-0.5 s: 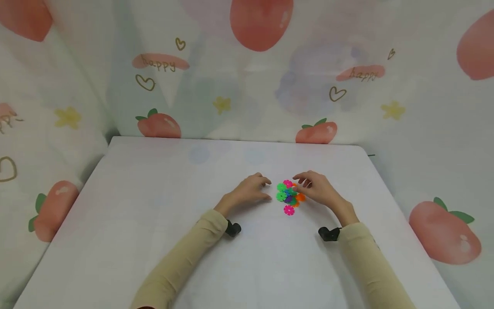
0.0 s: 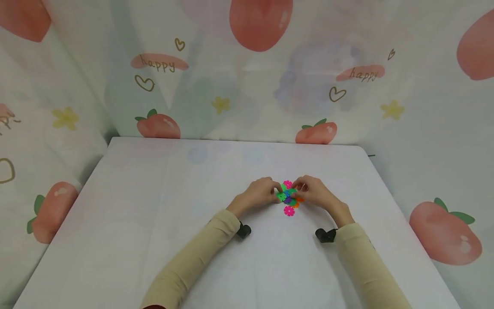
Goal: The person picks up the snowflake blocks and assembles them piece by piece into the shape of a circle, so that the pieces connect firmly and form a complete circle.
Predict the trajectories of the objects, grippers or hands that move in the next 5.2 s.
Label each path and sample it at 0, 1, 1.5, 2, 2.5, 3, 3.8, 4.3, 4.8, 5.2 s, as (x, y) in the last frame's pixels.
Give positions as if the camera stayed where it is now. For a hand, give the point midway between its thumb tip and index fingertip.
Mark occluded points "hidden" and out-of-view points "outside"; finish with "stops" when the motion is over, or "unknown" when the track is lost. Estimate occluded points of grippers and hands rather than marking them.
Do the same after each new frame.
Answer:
light green snowflake block: (282, 197) (262, 182) (244, 178) (238, 178) (235, 184) (233, 189) stops
green snowflake block: (291, 192) (270, 181) (252, 176) (242, 175) (239, 182) (234, 181) stops
light green snowflake block: (283, 187) (283, 187) (283, 187) (283, 187) (283, 187) (282, 188) (281, 188) (273, 184) (253, 178) (240, 178)
left hand: (289, 197) (270, 183) (252, 180) (246, 181) (245, 178) (242, 180) stops
right hand: (300, 192) (281, 178) (263, 173) (255, 172) (248, 175) (264, 178) (290, 187) (282, 185) (262, 179) (251, 179)

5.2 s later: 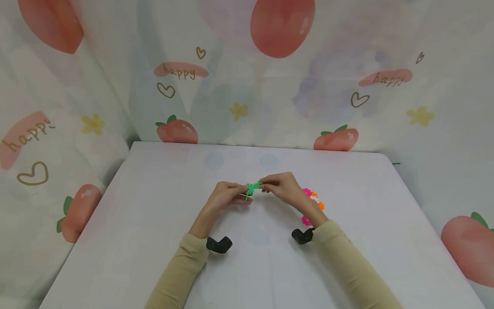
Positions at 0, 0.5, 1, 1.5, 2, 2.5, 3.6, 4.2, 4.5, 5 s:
light green snowflake block: (247, 197) (247, 199) (247, 202) (249, 205) (247, 205) (247, 204) (248, 204) (249, 207) (249, 209) (252, 212)
green snowflake block: (250, 189) (250, 192) (249, 193) (249, 196) (247, 195) (246, 195) (248, 195) (249, 198) (250, 199) (251, 205)
light green snowflake block: (257, 185) (255, 188) (253, 188) (250, 189) (247, 189) (246, 190) (249, 190) (251, 193) (252, 194) (251, 197)
blue snowflake block: (300, 202) (300, 202) (300, 202) (300, 202) (300, 202) (299, 200) (269, 185) (257, 186) (257, 188) (253, 188)
right hand: (269, 185) (266, 187) (263, 188) (283, 187) (307, 194) (309, 200) (278, 183) (267, 183) stops

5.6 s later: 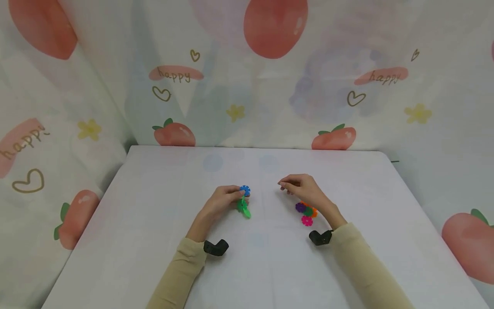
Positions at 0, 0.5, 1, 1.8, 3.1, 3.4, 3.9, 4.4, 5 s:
pink snowflake block: (304, 193) (304, 193) (304, 191) (268, 189) (245, 188) (241, 189) stops
purple snowflake block: (300, 207) (300, 207) (300, 207) (300, 207) (300, 207) (300, 207) (300, 207) (299, 207) (286, 198)
right hand: (289, 185) (308, 187) (310, 190) (278, 189) (264, 187) (279, 189) (304, 198) (307, 206) (295, 196)

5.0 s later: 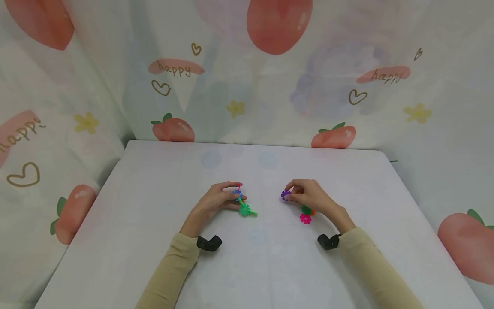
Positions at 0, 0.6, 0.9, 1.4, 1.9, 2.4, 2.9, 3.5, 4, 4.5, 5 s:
blue snowflake block: (238, 193) (237, 193) (238, 193) (238, 194) (238, 194) (235, 193) (232, 197) stops
purple snowflake block: (286, 196) (265, 185) (251, 182) (245, 181) (243, 183) (240, 180) (237, 181) stops
white snowflake block: (311, 200) (311, 200) (311, 200) (311, 200) (311, 200) (311, 200) (311, 200) (311, 200) (310, 198) (298, 195) (274, 187)
right hand: (294, 195) (273, 184) (262, 180) (255, 178) (253, 179) (264, 176) (293, 185) (316, 195) (319, 198) (309, 192) (284, 186)

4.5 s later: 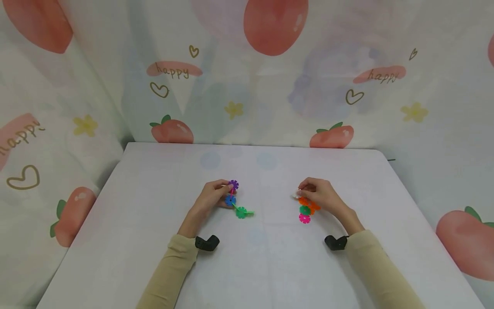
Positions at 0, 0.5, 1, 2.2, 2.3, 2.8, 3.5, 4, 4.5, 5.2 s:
light green snowflake block: (249, 214) (249, 214) (251, 216) (258, 208) stops
white snowflake block: (296, 195) (272, 187) (250, 184) (234, 182) (233, 182) (233, 185) (234, 185) stops
orange snowflake block: hidden hidden hidden hidden hidden hidden (303, 196) (297, 192) (273, 186) (249, 181)
right hand: (307, 191) (283, 186) (261, 182) (263, 177) (271, 180) (301, 188) (313, 195) (306, 191) (283, 185) (259, 179)

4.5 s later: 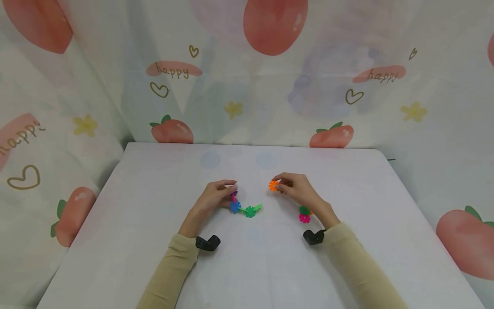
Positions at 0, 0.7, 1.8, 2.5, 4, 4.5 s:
orange snowflake block: (273, 185) (248, 180) (237, 175) (232, 180) stops
orange snowflake block: (308, 194) (308, 194) (308, 194) hidden (300, 190) (273, 183)
right hand: (283, 184) (259, 179) (260, 175) (296, 188) (310, 188) (285, 182)

